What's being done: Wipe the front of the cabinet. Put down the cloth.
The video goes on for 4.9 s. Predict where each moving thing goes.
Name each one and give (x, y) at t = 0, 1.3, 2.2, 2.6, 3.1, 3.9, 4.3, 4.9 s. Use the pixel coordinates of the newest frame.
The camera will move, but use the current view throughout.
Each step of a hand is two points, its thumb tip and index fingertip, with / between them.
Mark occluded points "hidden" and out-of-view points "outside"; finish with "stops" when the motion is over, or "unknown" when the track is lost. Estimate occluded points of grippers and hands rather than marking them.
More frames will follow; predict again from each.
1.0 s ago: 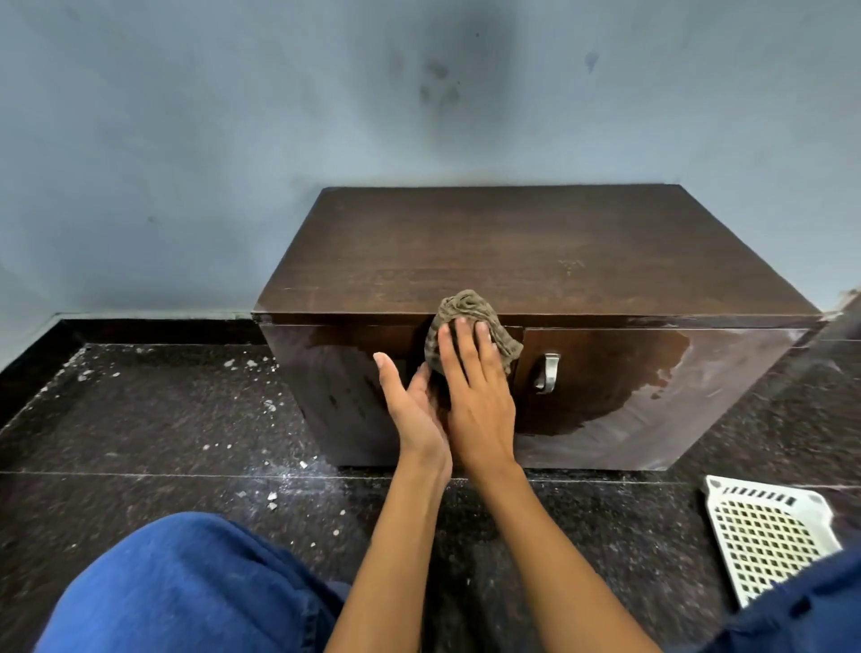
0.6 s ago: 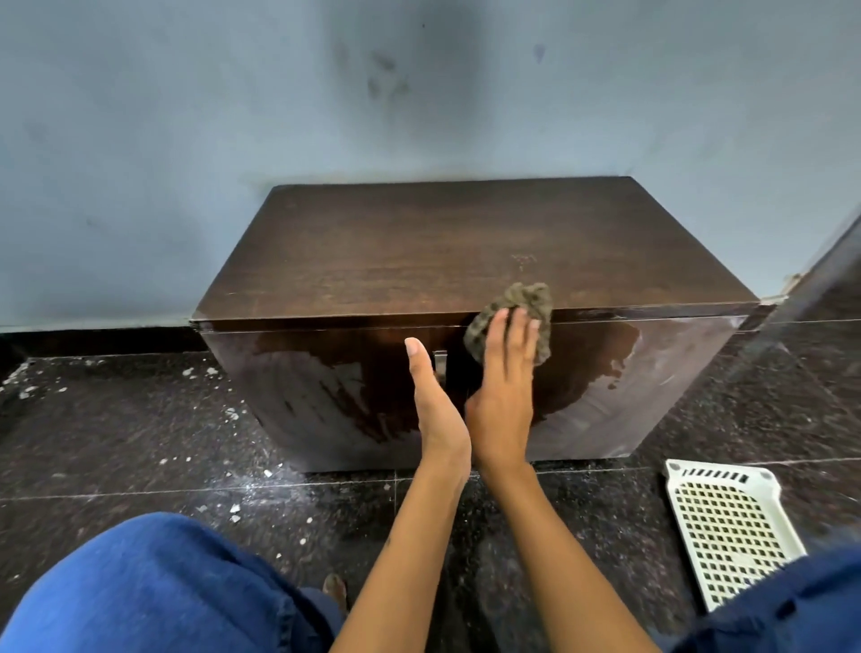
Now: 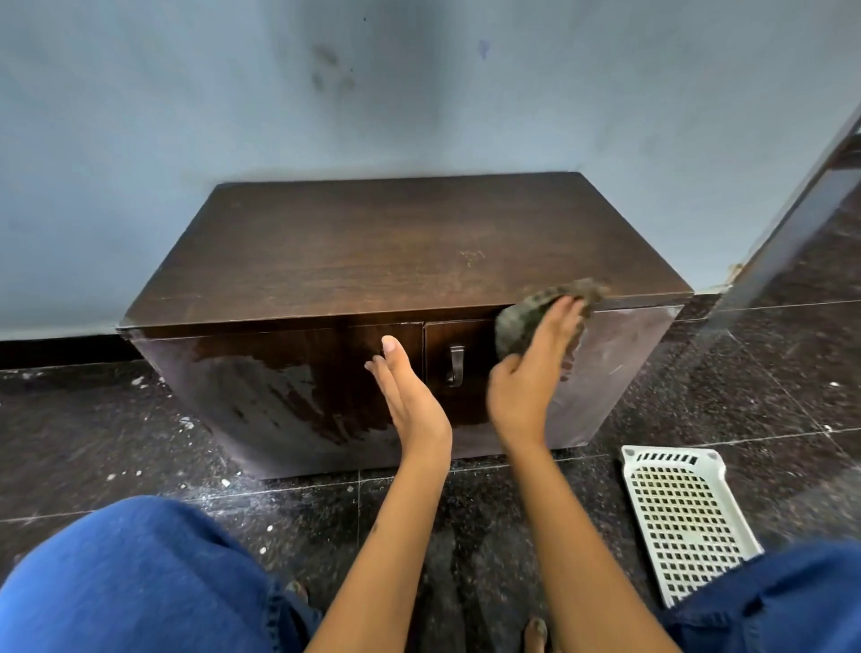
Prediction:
green checkered cloth: (541, 319) (460, 372) (395, 365) (391, 390) (418, 490) (582, 431) (771, 400) (735, 534)
left hand: (386, 339)/(371, 348) (319, 363)/(373, 368) (300, 371)/(357, 383) (304, 367)/(347, 383) (397, 380)/(392, 389) (547, 390)/(541, 403) (731, 339)/(716, 360) (722, 487)/(724, 481)
right hand: (523, 361)/(574, 295) (447, 425)/(478, 355) (395, 410)/(397, 349) (393, 442)/(392, 379) (436, 482)/(425, 464) (587, 439)/(567, 429) (766, 381)/(747, 386) (752, 545)/(774, 560)

